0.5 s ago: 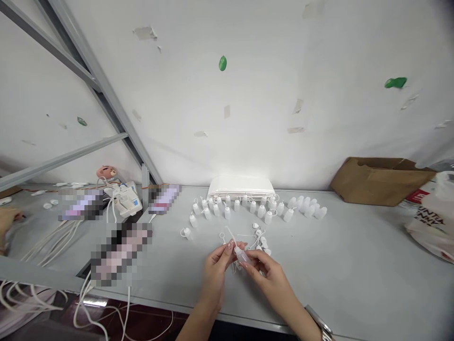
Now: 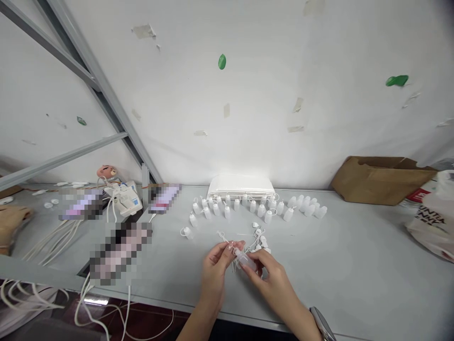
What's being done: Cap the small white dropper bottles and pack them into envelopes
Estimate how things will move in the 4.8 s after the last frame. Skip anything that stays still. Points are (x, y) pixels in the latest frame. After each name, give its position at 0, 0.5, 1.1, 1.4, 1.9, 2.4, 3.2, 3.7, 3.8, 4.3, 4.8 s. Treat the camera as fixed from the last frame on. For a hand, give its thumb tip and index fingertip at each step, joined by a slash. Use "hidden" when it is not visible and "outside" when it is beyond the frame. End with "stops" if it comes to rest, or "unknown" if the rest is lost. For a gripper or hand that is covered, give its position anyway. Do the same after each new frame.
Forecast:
small translucent dropper bottle: (245, 260) (246, 260) (246, 258) (245, 258) (243, 258) (243, 260) (239, 261) (236, 258) (235, 257) (236, 253) (236, 258)
white plastic ring tether: (224, 239) (238, 272) (238, 274) (240, 268) (238, 273) (236, 258) hidden hidden hidden hidden hidden
left hand: (234, 244)/(238, 245) (221, 241)/(239, 257) (237, 247)/(239, 246) (239, 248)/(244, 245) (234, 246)/(239, 243) (238, 249)/(245, 249) (227, 247)/(233, 250) (227, 248)/(235, 247) (225, 246)/(233, 246) (226, 240)/(238, 241) (228, 244)/(237, 245)
right hand: (244, 263)/(246, 263) (244, 264)/(244, 261) (249, 261)/(242, 252) (247, 264)/(240, 257) (238, 262)/(237, 261) (238, 261)/(246, 274) (239, 267)/(238, 262) (239, 255)/(239, 269) (234, 263)/(234, 260) (242, 247)/(240, 267) (234, 263)/(231, 261)

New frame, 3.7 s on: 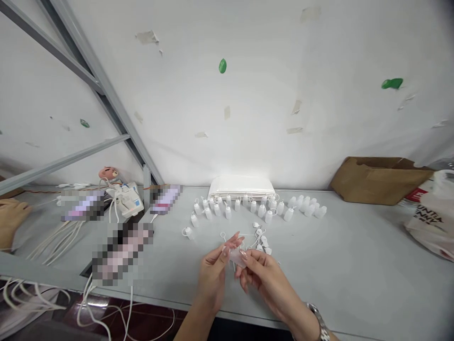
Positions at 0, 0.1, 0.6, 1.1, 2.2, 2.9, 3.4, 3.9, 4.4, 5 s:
small translucent dropper bottle: (238, 257) (236, 256) (237, 252) (237, 258) (242, 251) (279, 242) (274, 244) (244, 262) stops
white needle-tip cap: (226, 244) (226, 244) (226, 244) (226, 244) (226, 244) (224, 244) (224, 242) (228, 242) (236, 252) (235, 253)
left hand: (228, 247)/(236, 247) (227, 245)/(234, 245) (227, 240)/(240, 240) (229, 243)/(238, 245) (238, 244)/(244, 241) (219, 251)/(232, 247) (224, 243)/(230, 238) (228, 241)/(228, 237) (235, 247)/(235, 248) (236, 250)/(234, 249)
right hand: (241, 254)/(241, 268) (236, 262)/(236, 259) (243, 247)/(241, 266) (235, 262)/(232, 260) (245, 254)/(243, 267) (281, 248)/(275, 256) (274, 250)/(267, 255) (243, 267)/(240, 273) (243, 268)/(240, 267) (250, 253)/(247, 278)

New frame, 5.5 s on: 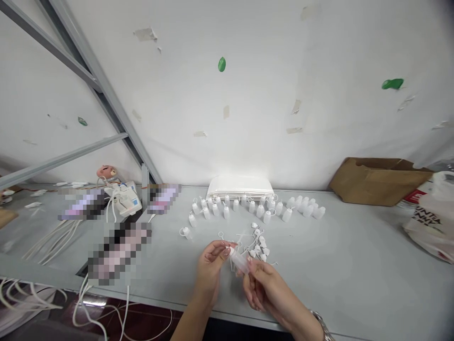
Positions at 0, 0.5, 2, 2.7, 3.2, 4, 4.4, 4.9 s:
small translucent dropper bottle: (240, 261) (237, 267) (252, 247) (249, 262) (248, 264) (278, 243) (251, 236) (219, 226)
white plastic ring tether: (227, 264) (224, 265) (238, 251) (235, 270) (237, 271) (266, 239) (244, 231) (217, 224)
white needle-tip cap: (231, 251) (229, 254) (242, 239) (234, 260) (235, 263) (269, 235) (245, 230) (216, 224)
left hand: (230, 247)/(229, 246) (229, 250)/(228, 249) (227, 253)/(228, 251) (224, 256)/(224, 249) (223, 260)/(234, 254) (213, 260)/(199, 245) (197, 263)/(173, 239) (178, 278)/(140, 260)
right hand: (247, 255)/(242, 276) (241, 264)/(237, 280) (253, 255)/(252, 254) (255, 268)/(248, 257) (261, 268)/(247, 260) (280, 247)/(273, 242) (252, 240)/(251, 241) (217, 230)/(221, 232)

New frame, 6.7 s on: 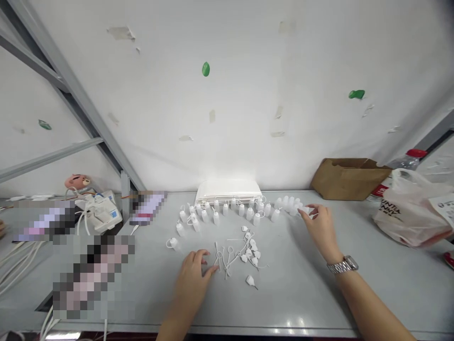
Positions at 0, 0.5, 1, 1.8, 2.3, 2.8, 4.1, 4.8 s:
small translucent dropper bottle: (306, 210) (300, 212) (299, 211) (259, 246) (234, 261) (234, 264) (228, 263) (223, 262)
left hand: (214, 262)/(210, 255) (221, 265)/(222, 264) (219, 272)/(222, 276) (219, 258)/(221, 256) (222, 262)/(229, 252) (223, 255)/(228, 250) (216, 251)/(224, 249) (211, 250)/(220, 252)
right hand: (300, 206)/(305, 205) (293, 208)/(299, 209) (292, 209)/(298, 211) (257, 252)/(257, 250) (235, 267)/(231, 260) (231, 268)/(231, 264) (225, 268)/(224, 263) (222, 270)/(222, 263)

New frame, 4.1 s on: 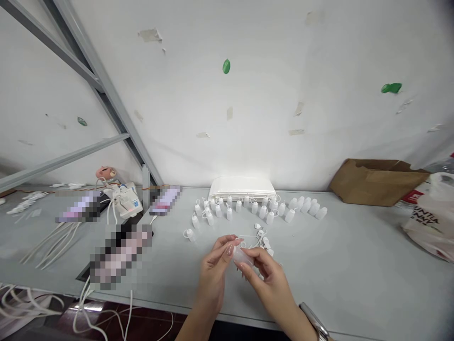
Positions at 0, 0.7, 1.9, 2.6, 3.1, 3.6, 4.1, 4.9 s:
white plastic ring tether: (236, 246) (232, 246) (238, 276) (243, 256) (235, 242) (244, 238) (237, 253) (227, 252)
left hand: (231, 244)/(239, 243) (227, 243)/(235, 246) (230, 245)/(238, 248) (232, 244)/(239, 247) (230, 238)/(238, 239) (235, 242)/(243, 244) (224, 238)/(235, 242) (219, 236)/(234, 235)
right hand: (240, 261)/(239, 257) (237, 263)/(236, 257) (241, 266)/(238, 263) (237, 261)/(237, 261) (240, 255)/(235, 257) (246, 253)/(244, 270) (235, 262)/(233, 260) (252, 247)/(242, 261)

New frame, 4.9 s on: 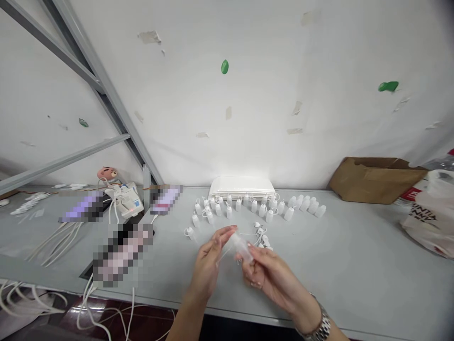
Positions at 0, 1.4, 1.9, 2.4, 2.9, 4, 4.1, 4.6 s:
small translucent dropper bottle: (242, 248) (252, 252) (244, 250) stops
white plastic ring tether: (226, 249) (247, 232) (244, 230) (241, 248) (230, 270) (239, 245) (242, 239) (224, 246)
left hand: (218, 234)/(234, 233) (228, 235)/(228, 230) (227, 238)/(228, 239) (225, 241)/(226, 240) (225, 241)/(226, 240) (228, 241)/(228, 241) stops
right hand: (251, 244)/(241, 258) (254, 257)/(249, 250) (248, 258)/(243, 248) (244, 247)/(237, 265) (243, 249)/(239, 265) (243, 245)/(241, 266) (244, 245)/(239, 266) (244, 248)/(239, 261)

